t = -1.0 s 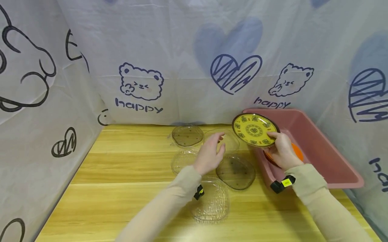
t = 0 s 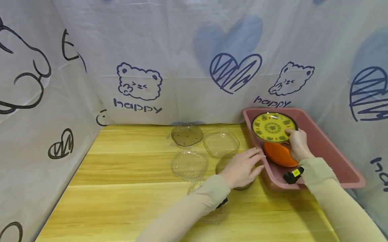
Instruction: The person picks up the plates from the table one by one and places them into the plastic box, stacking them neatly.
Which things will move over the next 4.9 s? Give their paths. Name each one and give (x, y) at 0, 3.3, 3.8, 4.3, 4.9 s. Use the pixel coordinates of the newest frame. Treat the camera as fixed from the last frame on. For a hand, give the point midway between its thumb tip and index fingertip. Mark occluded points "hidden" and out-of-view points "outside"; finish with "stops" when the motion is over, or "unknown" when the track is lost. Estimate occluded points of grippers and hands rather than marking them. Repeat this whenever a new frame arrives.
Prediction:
yellow patterned plate: (273, 127) hidden hidden hidden (284, 151)
left hand: (260, 159) (268, 168) (268, 168) (267, 167) (235, 150)

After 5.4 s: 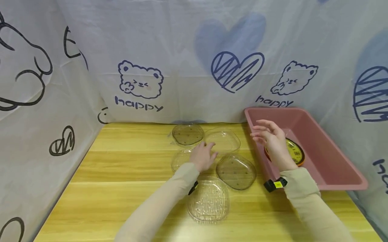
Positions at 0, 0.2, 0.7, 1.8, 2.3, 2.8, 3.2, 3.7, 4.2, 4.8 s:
clear plastic plate: (222, 143) (222, 143) (221, 143) (212, 150) (212, 149) (213, 149) (213, 147) (212, 147) (211, 146) (208, 138)
left hand: (214, 146) (213, 146) (211, 149) (196, 150) (197, 150) (198, 146) (197, 143) (195, 142) (194, 141) (190, 135)
right hand: (253, 126) (243, 129) (230, 140) (223, 145) (222, 145) (222, 145) (223, 146) (223, 146) (224, 146) (227, 139)

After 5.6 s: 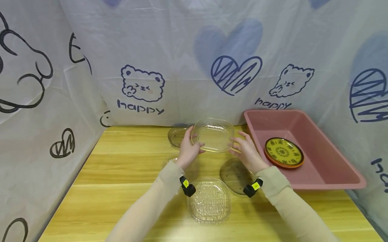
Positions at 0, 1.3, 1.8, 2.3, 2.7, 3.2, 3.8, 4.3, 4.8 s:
clear plastic plate: (213, 135) (220, 141) (228, 140) (238, 139) (250, 136) (264, 132) (280, 131) (286, 133) (290, 136)
left hand: (195, 134) (205, 140) (206, 138) (213, 138) (222, 139) (239, 145) (264, 159) (272, 169) (270, 174)
right hand: (232, 134) (232, 140) (238, 139) (248, 137) (255, 135) (270, 131) (287, 131) (292, 133) (297, 135)

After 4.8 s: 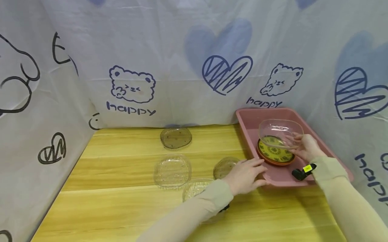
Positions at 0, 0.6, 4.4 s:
clear plastic plate: (281, 134) (279, 141) (276, 147)
left hand: (263, 172) (263, 173) (256, 162)
right hand: (287, 133) (286, 138) (278, 128)

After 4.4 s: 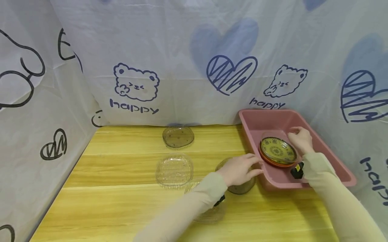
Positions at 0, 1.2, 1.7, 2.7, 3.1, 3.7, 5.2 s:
smoky dotted plastic plate: (236, 178) (235, 176) (235, 175) (221, 165) (218, 163) (217, 162) (204, 143)
left hand: (259, 163) (219, 163) (218, 164) (205, 161) (203, 153) (201, 155) (190, 145)
right hand: (281, 129) (242, 130) (237, 136) (226, 147) (225, 150) (225, 151) (222, 143)

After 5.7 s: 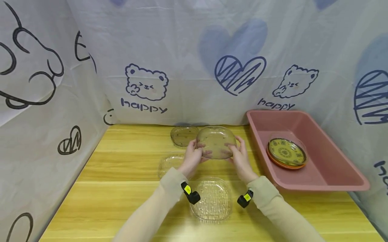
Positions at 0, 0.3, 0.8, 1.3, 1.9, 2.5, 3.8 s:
smoky dotted plastic plate: (216, 143) (219, 145) (221, 147) (225, 146) (241, 138) (262, 132) (291, 134)
left hand: (200, 143) (203, 145) (205, 145) (204, 140) (215, 138) (233, 143) (276, 174)
right hand: (230, 139) (228, 142) (230, 145) (234, 144) (249, 138) (267, 131) (298, 134)

